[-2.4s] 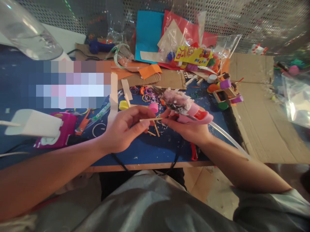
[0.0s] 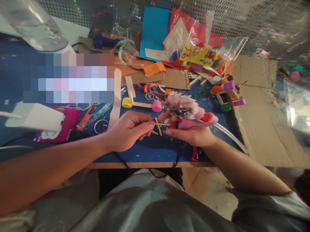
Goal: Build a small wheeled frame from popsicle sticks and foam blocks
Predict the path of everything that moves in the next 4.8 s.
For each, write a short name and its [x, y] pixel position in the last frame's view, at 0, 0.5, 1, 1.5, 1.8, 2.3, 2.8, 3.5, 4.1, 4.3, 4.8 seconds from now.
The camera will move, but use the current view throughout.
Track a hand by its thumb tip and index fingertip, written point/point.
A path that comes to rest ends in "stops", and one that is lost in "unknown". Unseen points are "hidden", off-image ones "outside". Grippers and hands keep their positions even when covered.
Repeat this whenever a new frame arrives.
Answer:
pink hot glue gun: [190, 114] [188, 115] [187, 117] [184, 120] [187, 118] [183, 122] [190, 116] [192, 108] [189, 106] [189, 105] [189, 108]
thin wooden stick: [162, 124] [161, 127] [162, 128] [162, 131] [163, 130] [162, 132] [162, 127] [161, 123] [162, 120] [160, 126] [164, 134]
left hand: [158, 127]/[145, 137] [159, 127]/[146, 138] [157, 128]/[145, 139] [158, 129]/[145, 140] [158, 128]/[143, 140] [160, 128]/[143, 141] [158, 127]/[144, 137] [156, 126]/[150, 139] [156, 125]/[153, 135] [160, 135]/[157, 139] [165, 158]/[156, 125]
right hand: [160, 131]/[159, 124] [159, 133]/[167, 132] [160, 136]/[167, 131] [160, 140]/[169, 136] [159, 138]/[157, 125] [161, 139]/[159, 131] [161, 135]/[166, 128] [168, 124]/[177, 121] [167, 120]/[174, 117] [166, 121]/[174, 116] [166, 126]/[169, 120]

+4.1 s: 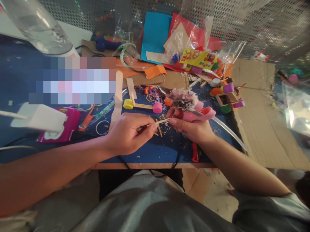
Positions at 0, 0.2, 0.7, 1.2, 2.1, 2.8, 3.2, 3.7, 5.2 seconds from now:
pink hot glue gun: [190, 108] [189, 106] [189, 109] [188, 113] [185, 117] [191, 114] [190, 115] [189, 115] [194, 109]
thin wooden stick: [163, 121] [161, 127] [165, 135] [164, 131] [163, 130] [163, 129] [163, 130] [163, 130] [155, 111]
left hand: [157, 126]/[154, 136] [162, 135]/[158, 139] [166, 158]/[158, 125] [165, 153]/[159, 117] [165, 152]/[160, 116] [162, 150]/[160, 118] [163, 150]/[160, 117] [163, 151]/[161, 118] [159, 128]/[150, 102]

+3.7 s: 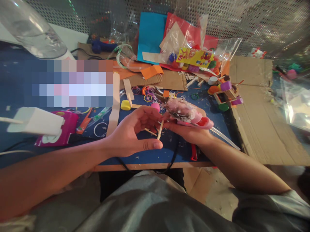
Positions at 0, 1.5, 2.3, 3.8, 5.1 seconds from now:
pink hot glue gun: [186, 114] [190, 109] [194, 116] [189, 123] [189, 123]
thin wooden stick: [160, 130] [152, 112] [148, 107] [149, 114] [150, 116]
left hand: [160, 152]/[158, 118] [156, 129]/[146, 103] [156, 126]/[140, 117] [156, 140]/[142, 114] [156, 139]/[143, 117]
right hand: [158, 124]/[163, 119] [166, 120]/[171, 120] [180, 133]/[179, 130] [171, 139]/[169, 133] [171, 140]/[163, 135]

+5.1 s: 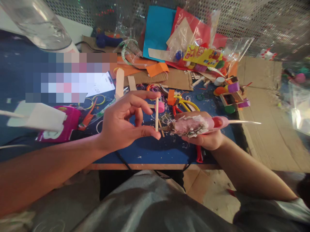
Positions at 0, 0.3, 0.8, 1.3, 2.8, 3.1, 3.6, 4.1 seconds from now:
thin wooden stick: [157, 115] [157, 115] [157, 116] [158, 117] [159, 120] [159, 121] stops
left hand: [162, 140]/[149, 116] [163, 138]/[148, 117] [163, 137]/[148, 118] [163, 140]/[150, 118] [162, 146]/[145, 125] [162, 148]/[143, 127] [163, 150]/[144, 127] [161, 148]/[146, 128]
right hand: [178, 141]/[169, 136] [177, 140]/[171, 136] [177, 140]/[168, 135] [177, 140]/[170, 135] [179, 138]/[169, 132] [179, 136]/[173, 133] [178, 137]/[170, 130] [180, 136]/[170, 127]

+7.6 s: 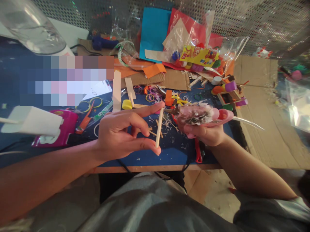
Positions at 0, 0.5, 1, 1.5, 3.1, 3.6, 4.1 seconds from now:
pink hot glue gun: [201, 117] [201, 117] [199, 120] [197, 122] [152, 127] [218, 101] [207, 118]
thin wooden stick: [159, 128] [159, 126] [158, 124] [157, 122] [110, 58] [139, 95] [160, 121]
thin wooden stick: [153, 133] [153, 133] [153, 133] [153, 133] hidden [171, 112] [164, 122]
left hand: [164, 159]/[144, 138] [163, 148]/[143, 138] [161, 152]/[145, 137] [157, 151]/[142, 135] [112, 80]/[103, 84] unknown
right hand: [180, 131]/[174, 124] [179, 132]/[171, 125] [179, 138]/[168, 129] [178, 141]/[169, 133] [153, 143]/[147, 131] [166, 134]/[167, 109] [158, 142]/[163, 126]

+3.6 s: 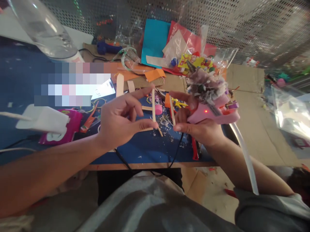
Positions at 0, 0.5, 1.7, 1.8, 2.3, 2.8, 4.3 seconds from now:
pink hot glue gun: [211, 103] [203, 117] [199, 117] [199, 118] [197, 117] [201, 116] [200, 118]
thin wooden stick: [144, 96] [162, 120] [162, 121] [163, 121] [162, 121] [161, 121] [163, 124]
thin wooden stick: [172, 111] [166, 121] [165, 121] [165, 121] [164, 121] [164, 121] [165, 124]
right hand: [168, 131]/[168, 109] [161, 138]/[164, 125] [157, 139]/[162, 120] [157, 140]/[160, 116] [157, 138]/[157, 107] [160, 136]/[167, 116] [162, 134]/[167, 121]

